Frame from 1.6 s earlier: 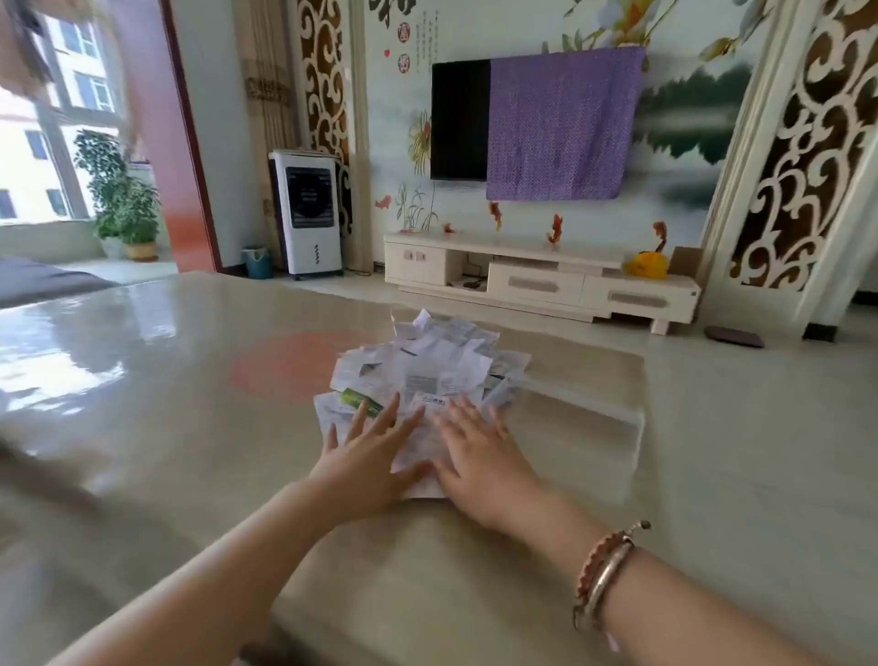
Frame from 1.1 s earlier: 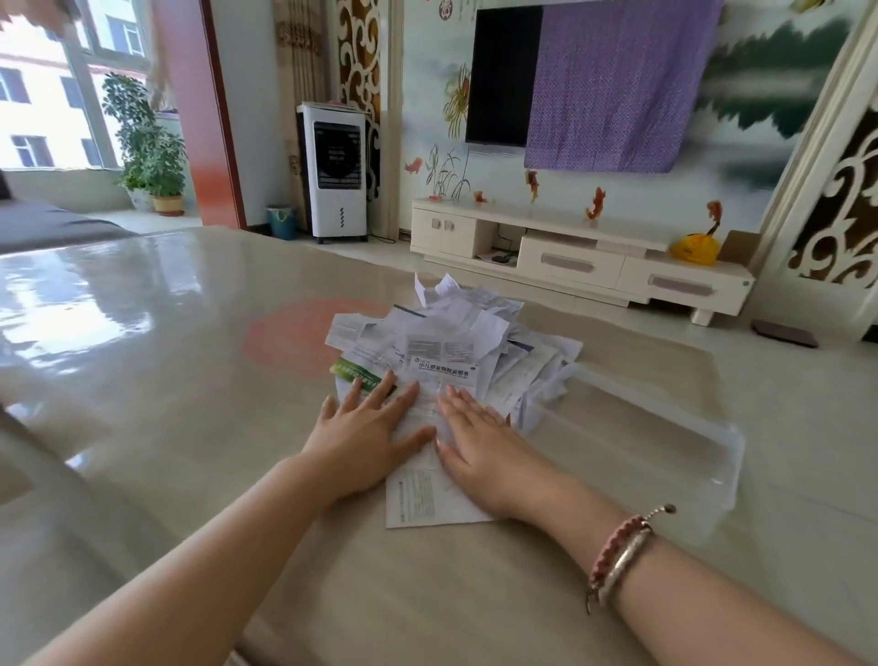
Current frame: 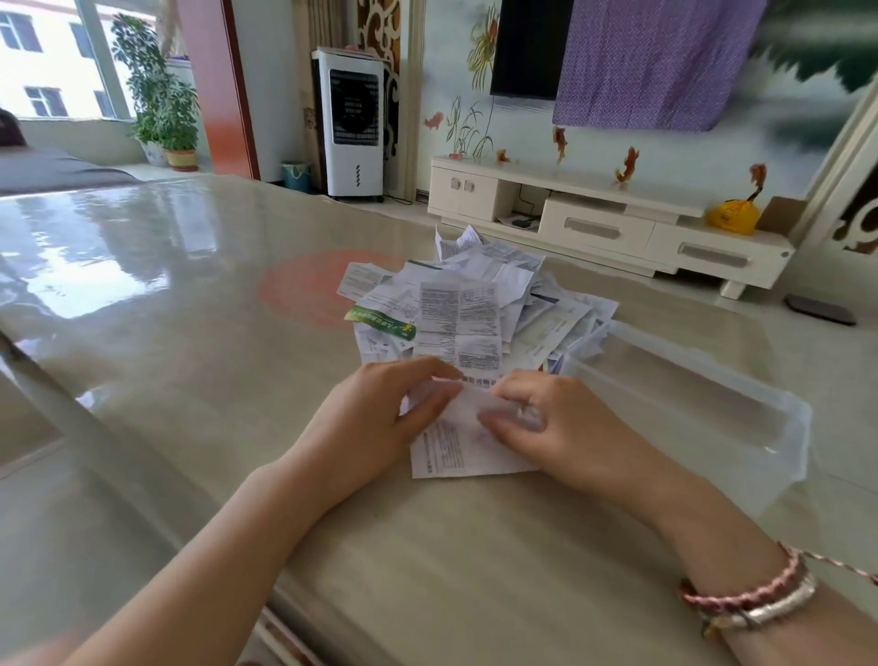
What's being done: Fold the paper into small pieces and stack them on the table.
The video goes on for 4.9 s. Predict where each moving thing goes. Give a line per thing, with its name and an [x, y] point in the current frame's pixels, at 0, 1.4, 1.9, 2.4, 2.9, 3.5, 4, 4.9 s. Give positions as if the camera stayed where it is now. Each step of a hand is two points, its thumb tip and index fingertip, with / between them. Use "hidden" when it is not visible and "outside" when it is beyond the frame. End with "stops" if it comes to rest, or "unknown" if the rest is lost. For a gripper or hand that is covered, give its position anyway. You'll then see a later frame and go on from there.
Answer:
white paper leaflet: [466, 405] [458, 408] [472, 402] [464, 391] [343, 341] [312, 327] [286, 316] [286, 316]
white leaflet with dense text: [457, 325] [457, 325] [457, 325] [457, 325] [457, 325] [457, 325] [437, 379] [451, 399]
left hand: [455, 384]/[462, 373] [447, 405]/[446, 369] [454, 379]/[442, 369] [436, 391]/[442, 382] [348, 348]/[347, 322] [352, 332]/[334, 299] [418, 412]/[434, 391] [432, 401]/[439, 371]
right hand: [471, 416]/[484, 424] [480, 412]/[464, 380] [485, 403]/[479, 406] [478, 394]/[481, 369] [469, 390]/[462, 367] [455, 391]/[445, 350] [453, 418]/[459, 380] [449, 436]/[453, 385]

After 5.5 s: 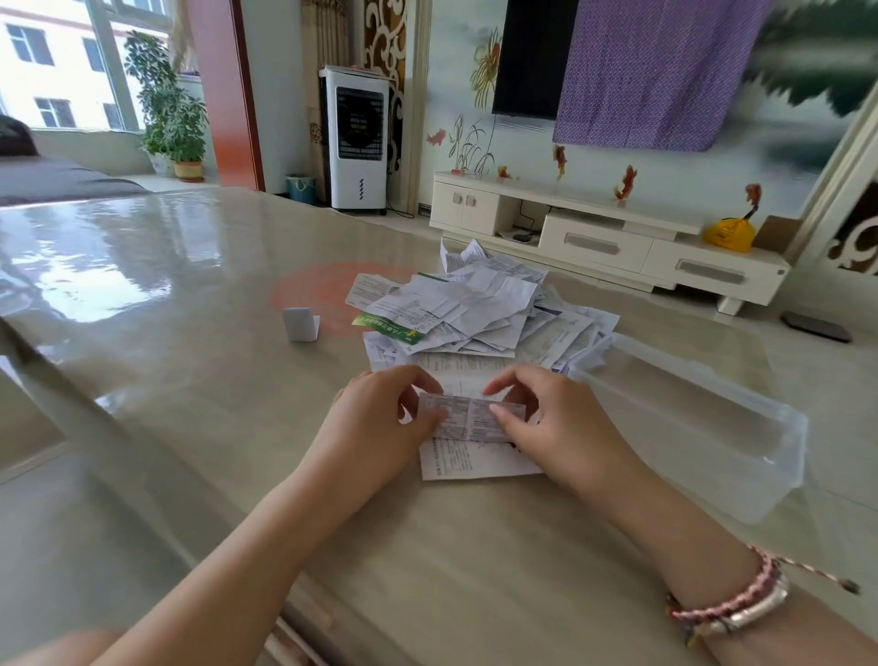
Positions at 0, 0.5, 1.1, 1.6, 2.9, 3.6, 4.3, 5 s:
white leaflet with dense text: [469, 419] [464, 424] [475, 402] [329, 325] stops
white leaflet with bold heading: [471, 302] [471, 302] [471, 302] [471, 302] [437, 307] [459, 386] [459, 422] [457, 424]
left hand: [444, 401]/[442, 388] [442, 405]/[431, 382] [464, 407]/[470, 388] [309, 342]/[331, 319] [367, 360]/[370, 312] [428, 386]/[404, 402] [451, 421]/[446, 407] [444, 417]/[444, 396]
right hand: [490, 403]/[486, 390] [480, 428]/[463, 408] [476, 407]/[463, 396] [462, 402]/[459, 398] [452, 352]/[453, 348] [486, 400]/[482, 386] [466, 435]/[467, 418] [469, 435]/[466, 417]

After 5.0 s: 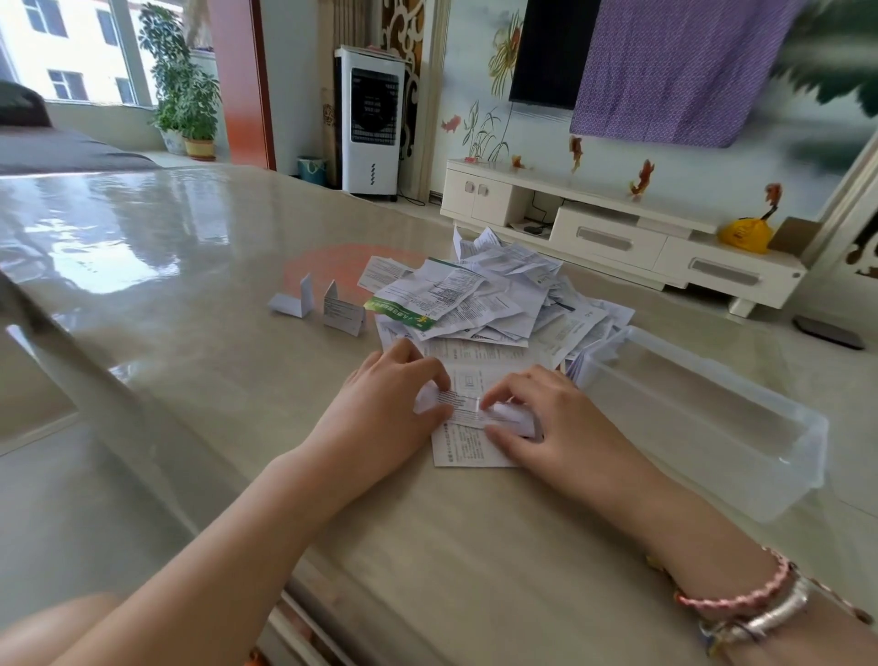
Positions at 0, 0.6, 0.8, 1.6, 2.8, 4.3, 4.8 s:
white leaflet with bold heading: [471, 409] [491, 389] [497, 395] [331, 329] [302, 337] stops
leaflet with green stripe: [424, 294] [424, 294] [424, 294] [424, 294] [480, 360] [474, 411] [485, 376]
left hand: [457, 403]/[457, 381] [477, 402]/[461, 338] [479, 396]/[496, 368] [321, 343]/[324, 329] [432, 371]/[414, 305] [455, 410]/[455, 389] [454, 382]/[436, 315]
right hand: [482, 421]/[479, 403] [499, 398]/[483, 398] [478, 398]/[476, 398] [455, 356]/[446, 351] [513, 365]/[507, 350] [490, 429]/[483, 406] [510, 378]/[502, 381]

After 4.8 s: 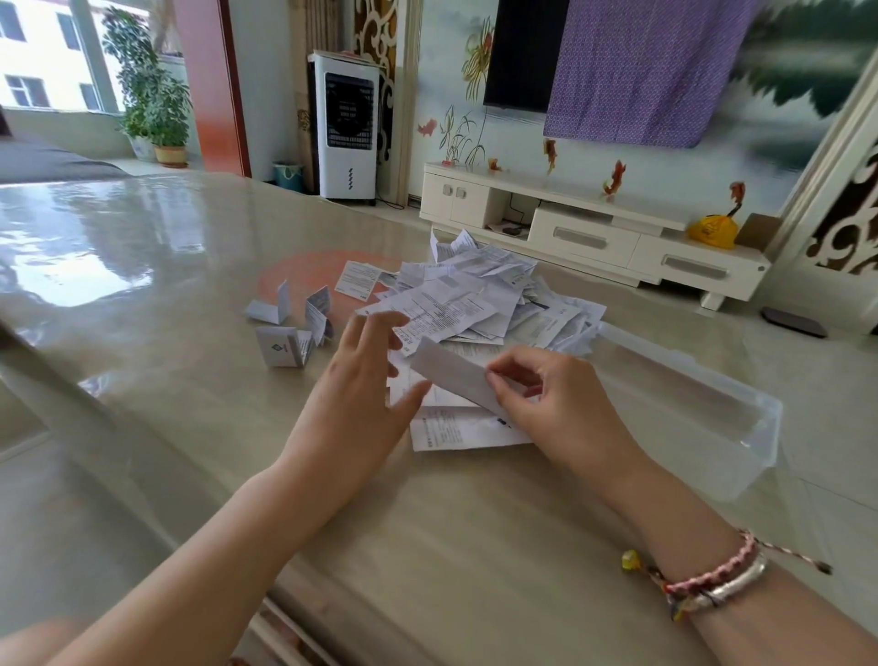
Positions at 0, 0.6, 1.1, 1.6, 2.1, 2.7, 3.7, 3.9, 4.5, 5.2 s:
leaflet with green stripe: [460, 375] [420, 381] [329, 368] [330, 350] stops
white printed leaflet: [434, 309] [434, 309] [434, 309] [434, 309] [468, 358] [461, 396] [456, 419] [445, 409] [464, 405] [353, 377]
left hand: [430, 381]/[411, 317] [398, 358]/[419, 354] [301, 358]/[319, 359] [355, 349]/[340, 339] [415, 385]/[404, 328] [427, 418]/[441, 395] [422, 413]/[433, 395] [430, 418]/[434, 379] [465, 406]/[471, 392] [319, 370]/[344, 376]
right hand: [485, 375]/[477, 378] [463, 386]/[472, 367] [433, 374]/[421, 373] [418, 358]/[421, 346] [529, 346]/[490, 376] [473, 432]/[470, 400] [466, 438]/[458, 419] [482, 417]/[469, 416] [462, 407]/[446, 407] [472, 366]/[464, 352]

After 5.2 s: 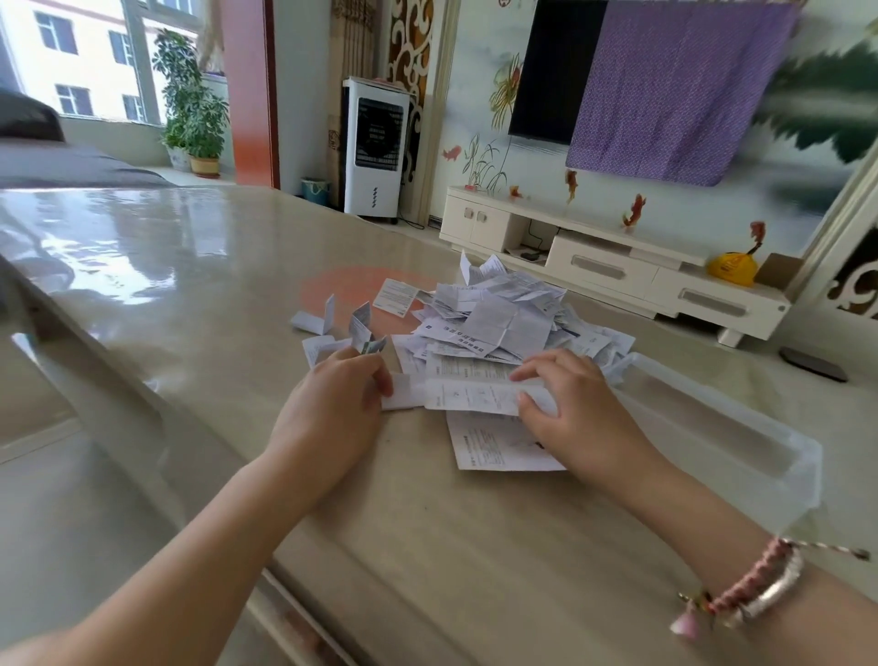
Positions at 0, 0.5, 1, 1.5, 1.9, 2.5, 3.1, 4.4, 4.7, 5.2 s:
white printed leaflet: [401, 391] [381, 354] [382, 334] stops
white leaflet with large characters: [508, 325] [498, 326] [490, 378] [508, 403] [513, 403] [483, 414] [492, 422] [508, 413] [439, 388] [342, 378]
left hand: [366, 383]/[390, 390] [386, 371]/[378, 362] [392, 380]/[401, 362] [454, 414]/[477, 412] [491, 416]/[476, 393] [483, 427]/[474, 385] [463, 411]/[461, 416] [483, 414]/[496, 391] [410, 380]/[431, 380] [337, 383]/[342, 370]
right hand: [515, 389]/[506, 374] [498, 355]/[513, 322] [530, 402]/[522, 408] [523, 407]/[536, 411] [521, 399]/[540, 359] [501, 442]/[486, 427] [515, 417]/[521, 425] [494, 415]/[497, 402] [512, 419]/[516, 398] [479, 375]/[479, 350]

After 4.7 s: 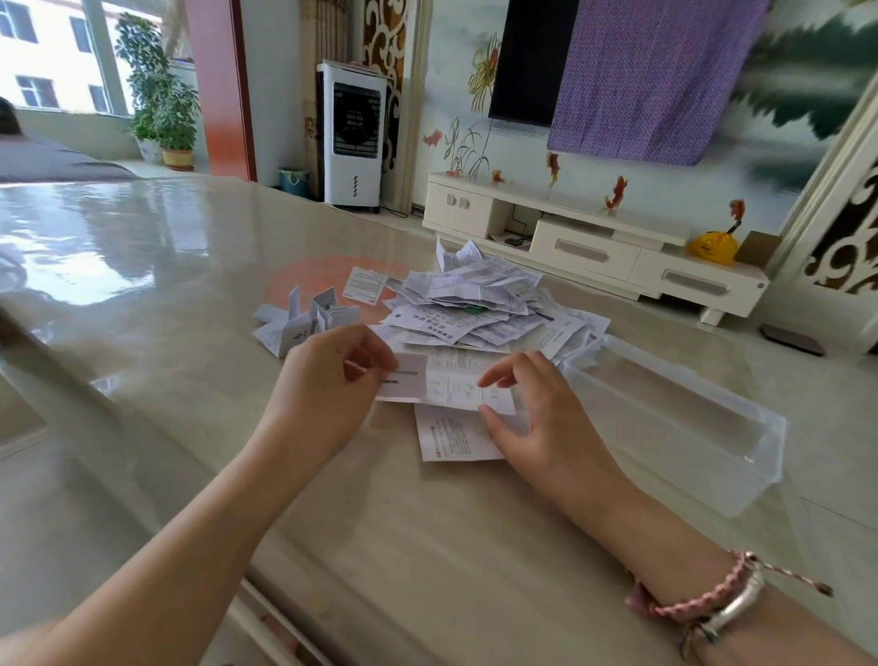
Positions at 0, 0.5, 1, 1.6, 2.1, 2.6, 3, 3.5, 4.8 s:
white leaflet with large characters: [401, 378] [303, 372] [308, 355] [324, 353] [266, 353] stops
thin white leaflet with fine print: hidden [454, 287] [445, 285] [423, 300] [433, 359] [465, 370] [469, 364] [459, 409] [451, 384]
left hand: [373, 371]/[392, 370] [300, 377]/[304, 363] [304, 348]/[310, 337] [318, 360]/[334, 344] [411, 384]/[401, 322] [433, 392]/[442, 383] [457, 369]/[438, 353] [439, 405]/[453, 351] [451, 420]/[426, 322]
right hand: [477, 406]/[480, 385] [443, 363]/[446, 338] [425, 298]/[445, 300] [434, 346]/[428, 325] [504, 407]/[477, 404] [481, 420]/[494, 383] [497, 373]/[498, 393] [481, 416]/[496, 360] [480, 394]/[492, 388]

